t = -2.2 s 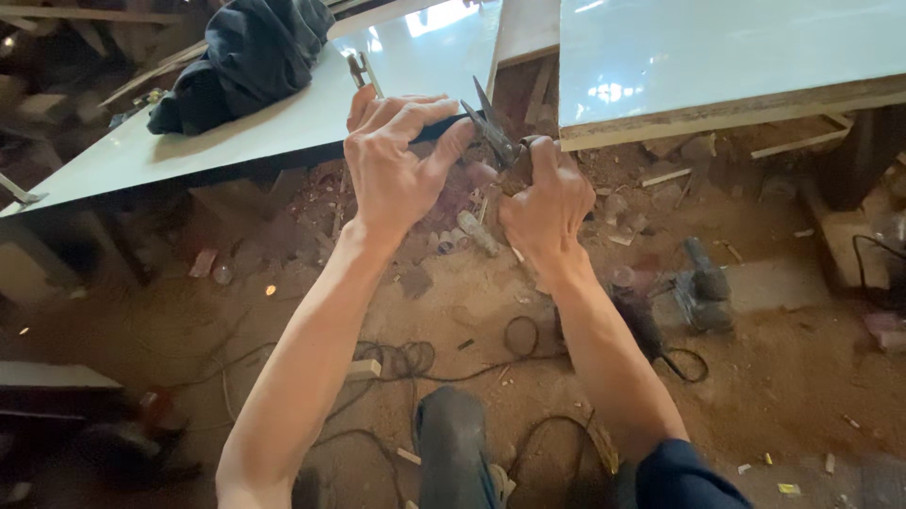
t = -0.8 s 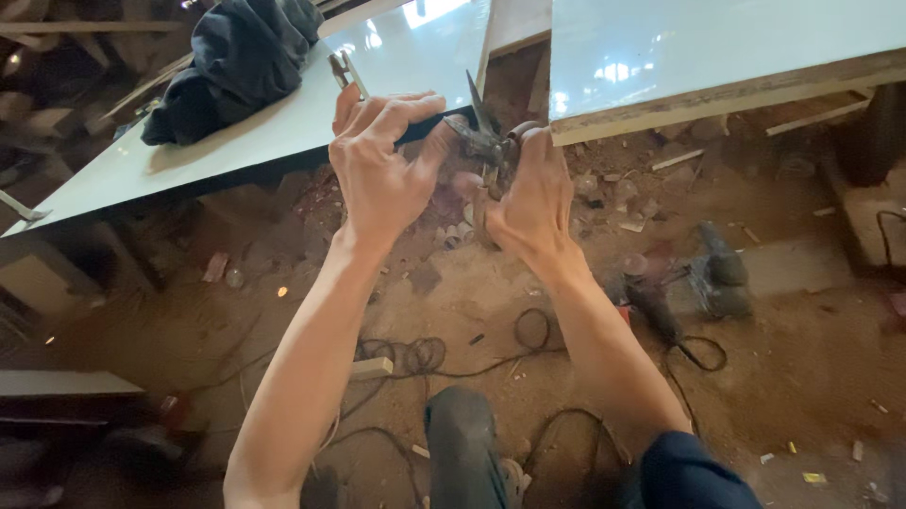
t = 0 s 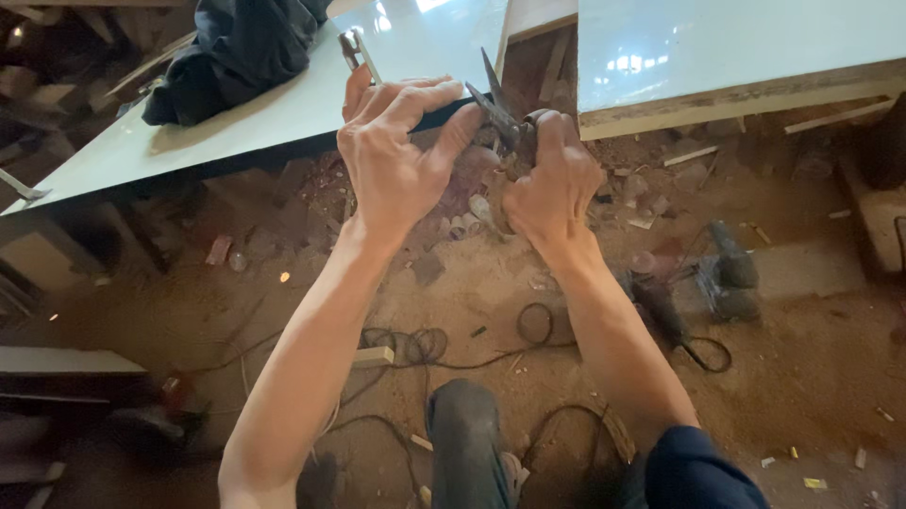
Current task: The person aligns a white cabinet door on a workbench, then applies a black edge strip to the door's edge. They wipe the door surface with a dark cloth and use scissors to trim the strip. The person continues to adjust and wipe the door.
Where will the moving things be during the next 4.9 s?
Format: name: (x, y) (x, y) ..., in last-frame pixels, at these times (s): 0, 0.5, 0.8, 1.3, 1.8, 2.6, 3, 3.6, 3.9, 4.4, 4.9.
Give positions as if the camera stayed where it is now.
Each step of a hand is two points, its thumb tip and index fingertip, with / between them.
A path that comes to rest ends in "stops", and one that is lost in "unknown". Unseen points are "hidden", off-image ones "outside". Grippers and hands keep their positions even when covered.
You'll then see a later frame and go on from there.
metal scissors: (510, 127) (511, 132) (512, 127) (560, 128) (569, 383) hidden hidden hidden hidden hidden hidden
dark cloth: (238, 57) (238, 57) (238, 57) (238, 57) (238, 57) (238, 57) (238, 57) (238, 57) (238, 57) outside hidden
left hand: (477, 112)/(456, 88) (471, 114)/(460, 88) (478, 111)/(459, 86) (495, 120)/(462, 96) (492, 79)/(458, 104) (422, 95)/(427, 88) (373, 327)/(383, 321) (222, 220)/(232, 218) (142, 171)/(158, 175) (153, 174)/(169, 185) (242, 151)/(240, 152)
right hand: (477, 152)/(535, 123) (479, 160)/(542, 124) (484, 149)/(537, 128) (520, 162)/(540, 173) (561, 384)/(571, 391) (613, 507)/(620, 498) outside (264, 198)/(283, 222) (196, 44)/outside outside outside

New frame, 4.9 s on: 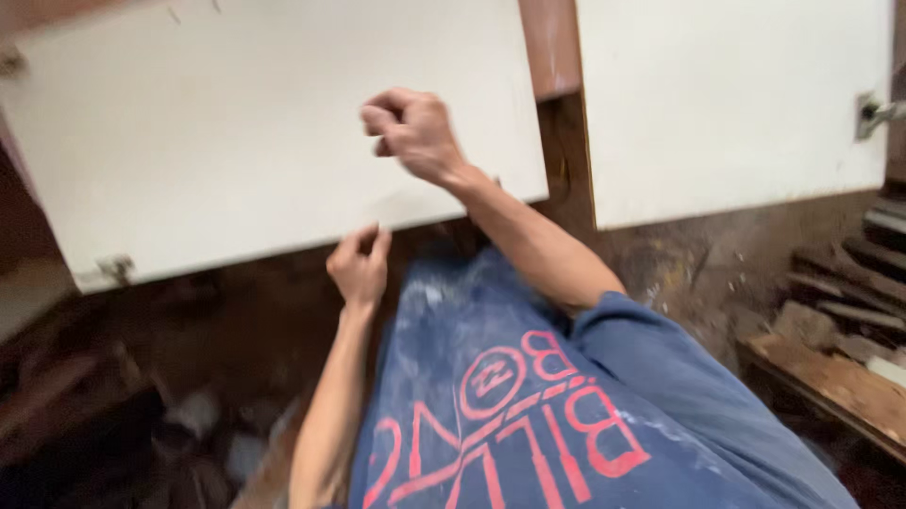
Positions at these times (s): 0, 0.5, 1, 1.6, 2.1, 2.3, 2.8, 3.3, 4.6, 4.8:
left hand: (385, 230)/(375, 225) (510, 216)/(489, 201) (436, 225)/(427, 226) (301, 242)/(290, 240) (141, 321)/(139, 323) (208, 351)/(198, 348) (282, 376)/(275, 375) (253, 361)/(248, 361) (252, 323)/(259, 322) (239, 325)/(246, 325)
right hand: (370, 104)/(367, 112) (545, 247)/(541, 251) (509, 211)/(498, 213) (346, 230)/(339, 216) (139, 302)/(144, 287) (115, 354)/(121, 346) (152, 340)/(158, 330) (294, 290)/(295, 280) (261, 261)/(268, 252) (246, 270)/(253, 260)

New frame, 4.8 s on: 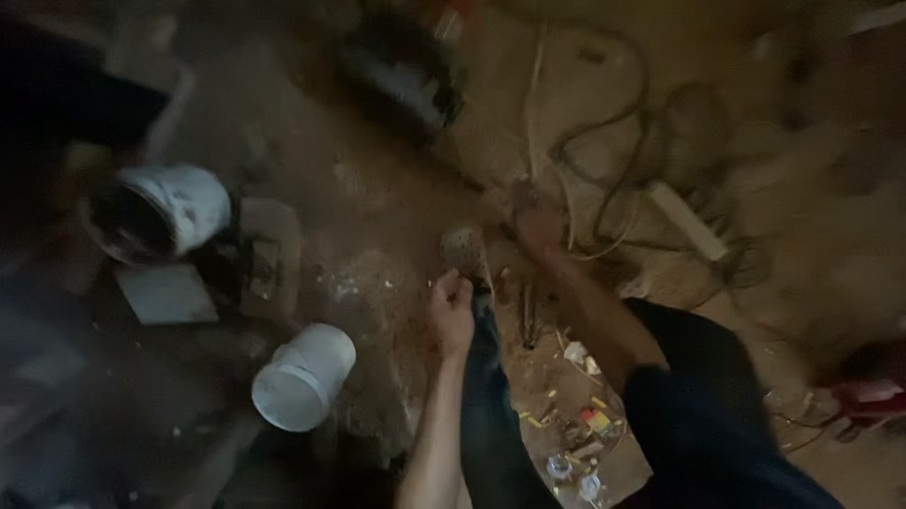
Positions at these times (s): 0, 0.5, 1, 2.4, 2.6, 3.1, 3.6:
left hand: (466, 282)/(455, 272) outside/(757, 467) outside outside outside outside outside
right hand: (529, 203)/(536, 190) outside outside outside outside outside outside

